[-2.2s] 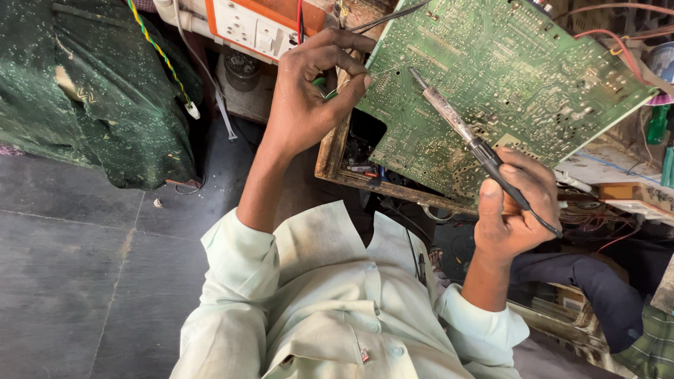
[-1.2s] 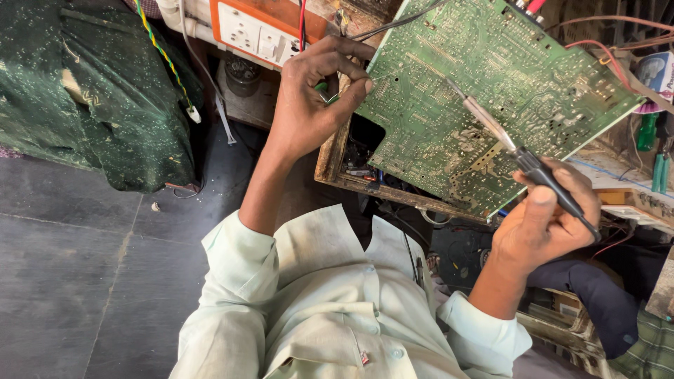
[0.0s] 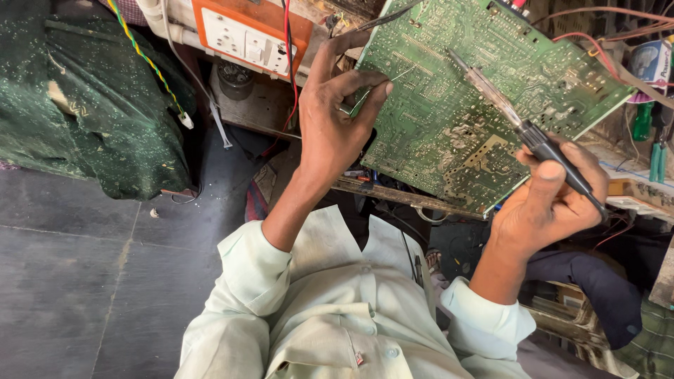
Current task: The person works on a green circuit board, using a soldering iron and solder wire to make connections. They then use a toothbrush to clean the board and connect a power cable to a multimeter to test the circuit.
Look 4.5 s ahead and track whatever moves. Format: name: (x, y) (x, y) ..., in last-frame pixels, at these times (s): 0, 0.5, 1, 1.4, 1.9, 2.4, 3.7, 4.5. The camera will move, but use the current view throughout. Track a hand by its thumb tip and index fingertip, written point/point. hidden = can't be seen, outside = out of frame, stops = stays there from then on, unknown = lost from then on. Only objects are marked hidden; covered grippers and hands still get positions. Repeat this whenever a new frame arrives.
soldering iron with black handle: (523, 128) (512, 123) (511, 123) (513, 123) (510, 123) (518, 125) (552, 108) (547, 107)
grey cable with red and bare wire ends: (333, 22) (333, 22) (333, 22) (333, 22) (333, 22) (333, 22) (349, 46) (350, 45)
left hand: (386, 85)/(385, 78) (386, 86)/(383, 78) (387, 86)/(385, 78) (386, 87)/(384, 78) (385, 87)/(384, 78) (382, 86)/(382, 78) (444, 47)/(443, 42) (441, 49)/(442, 45)
right hand: (552, 167)/(569, 146) (539, 161)/(559, 141) (535, 161)/(556, 142) (535, 162)/(556, 143) (537, 161)/(555, 142) (544, 163)/(563, 144) (578, 150)/(592, 132) (572, 148)/(583, 133)

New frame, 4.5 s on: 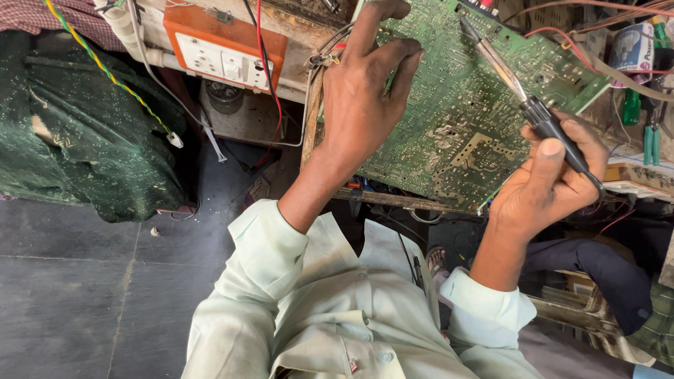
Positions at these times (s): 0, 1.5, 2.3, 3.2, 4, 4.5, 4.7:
soldering iron with black handle: (529, 103) (532, 104) (542, 112) (536, 103) (535, 102) (544, 106) (538, 106)
grey cable with red and bare wire ends: (324, 58) (317, 50) (301, 42) stops
left hand: (416, 54)/(415, 51) (405, 55)/(402, 51) (344, 78)/(342, 74) (340, 80)/(337, 80) (342, 82)/(339, 81) (345, 83)/(341, 80) (352, 84)/(348, 79)
right hand: (556, 143)/(566, 127) (562, 143)/(569, 123) (573, 151)/(583, 133) (569, 143)/(574, 127) (565, 144)/(572, 125) (574, 147)/(586, 127) (568, 146)/(583, 127)

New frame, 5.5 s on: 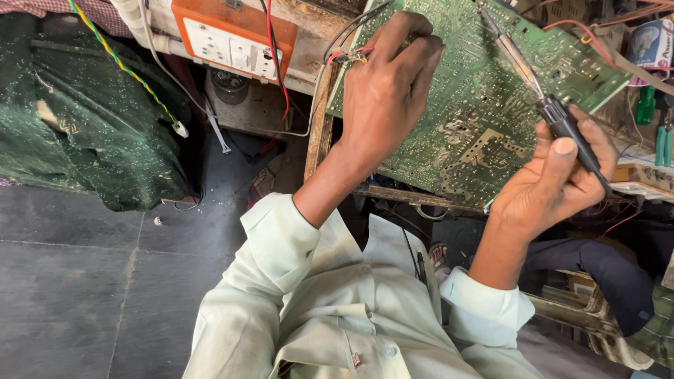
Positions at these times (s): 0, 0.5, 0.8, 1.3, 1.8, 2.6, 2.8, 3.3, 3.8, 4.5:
soldering iron with black handle: (544, 101) (544, 100) (543, 101) (544, 100) (543, 101) (570, 130) (556, 132) (540, 131) (527, 123) (511, 118)
green spool of solder wire: hidden hidden hidden hidden (349, 106) (320, 106) (330, 111) (362, 125) (362, 126) (373, 116)
grey cable with red and bare wire ends: (348, 55) (348, 55) (348, 55) (341, 57) (329, 39) (317, 40) (317, 40) (341, 64) (348, 68) (355, 60)
left hand: (438, 49)/(434, 46) (440, 44)/(435, 44) (441, 45)/(436, 44) (428, 69)/(426, 65) (374, 77)/(370, 71) (351, 75)/(348, 70) (364, 82)/(360, 77) (392, 101)/(386, 97) (390, 99)/(385, 95) (397, 87)/(391, 84)
right hand: (568, 142)/(584, 125) (566, 143)/(582, 127) (564, 142)/(581, 126) (565, 143)/(581, 126) (569, 143)/(583, 126) (609, 173)/(602, 153) (595, 175)/(592, 154) (581, 169)/(586, 146) (568, 164)/(576, 140) (547, 155)/(558, 133)

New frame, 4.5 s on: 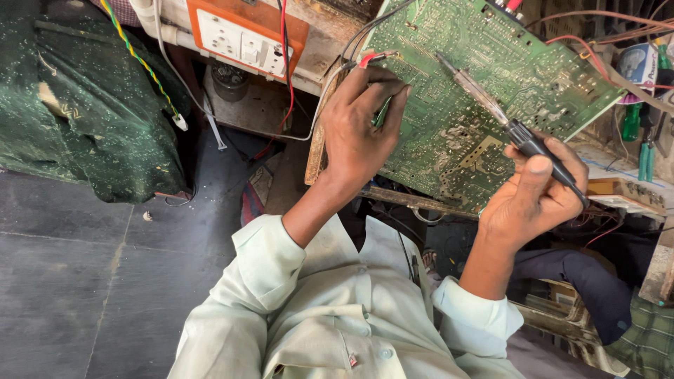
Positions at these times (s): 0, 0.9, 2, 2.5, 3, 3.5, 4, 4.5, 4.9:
soldering iron with black handle: (510, 125) (512, 127) (589, 184) (576, 182) (550, 174) (514, 168) (495, 155) (483, 144) (479, 144)
green spool of solder wire: (379, 116) (368, 116) (300, 102) (308, 105) (308, 104) (321, 105) stops
left hand: (403, 89)/(399, 86) (395, 87)/(392, 80) (342, 100)/(333, 100) (349, 104)/(341, 103) (353, 103)/(345, 103) (371, 108)/(362, 105) (367, 97)/(360, 97) (370, 91)/(361, 93) (371, 91)/(362, 90)
right hand: (542, 162)/(552, 142) (544, 163)/(554, 143) (618, 223)/(603, 211) (608, 222)/(593, 214) (586, 214)/(584, 200) (549, 202)/(550, 188) (527, 191)/(542, 172) (509, 179)/(527, 163) (503, 180)/(523, 163)

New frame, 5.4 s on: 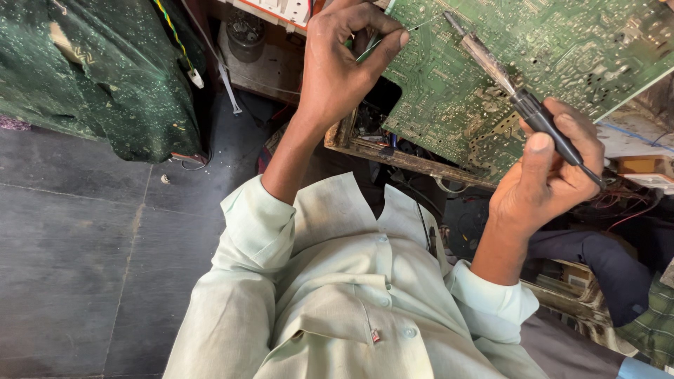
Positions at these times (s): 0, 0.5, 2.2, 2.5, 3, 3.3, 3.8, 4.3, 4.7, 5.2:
green spool of solder wire: (349, 44) (345, 42) (354, 189) (360, 160) (392, 138) (384, 130) hidden hidden hidden hidden
pen-shaped test probe with black lead: (433, 241) (433, 241) (433, 241) (433, 241) (433, 241) (439, 262) (473, 203) (442, 95) (418, 90) (418, 94)
grey cable with red and bare wire ends: hidden hidden hidden hidden hidden hidden (407, 16) outside outside outside
left hand: (403, 35)/(395, 35) (399, 32)/(390, 35) (367, 147)/(364, 158) (371, 150)/(369, 152) (412, 138)/(409, 103) (386, 126)/(385, 115) (394, 95)/(385, 61) outside (375, 8)/outside (381, 3)/outside

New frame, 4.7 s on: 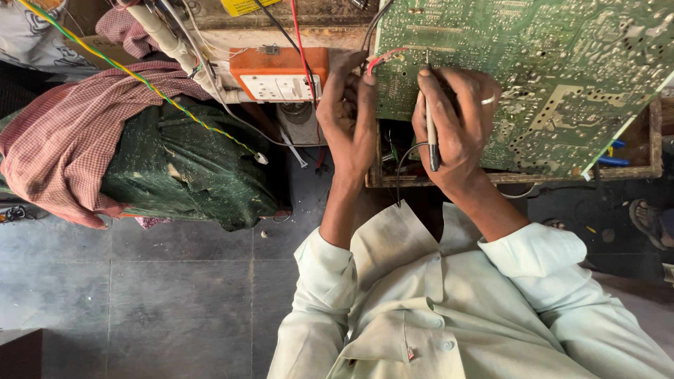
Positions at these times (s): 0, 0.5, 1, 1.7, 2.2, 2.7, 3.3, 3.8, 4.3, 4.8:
right hand: (422, 93)/(424, 72) (416, 92)/(418, 75) (416, 88)/(408, 71) (414, 88)/(404, 79) (415, 86)/(406, 76) (419, 89)/(408, 79) (418, 88)/(409, 76) stops

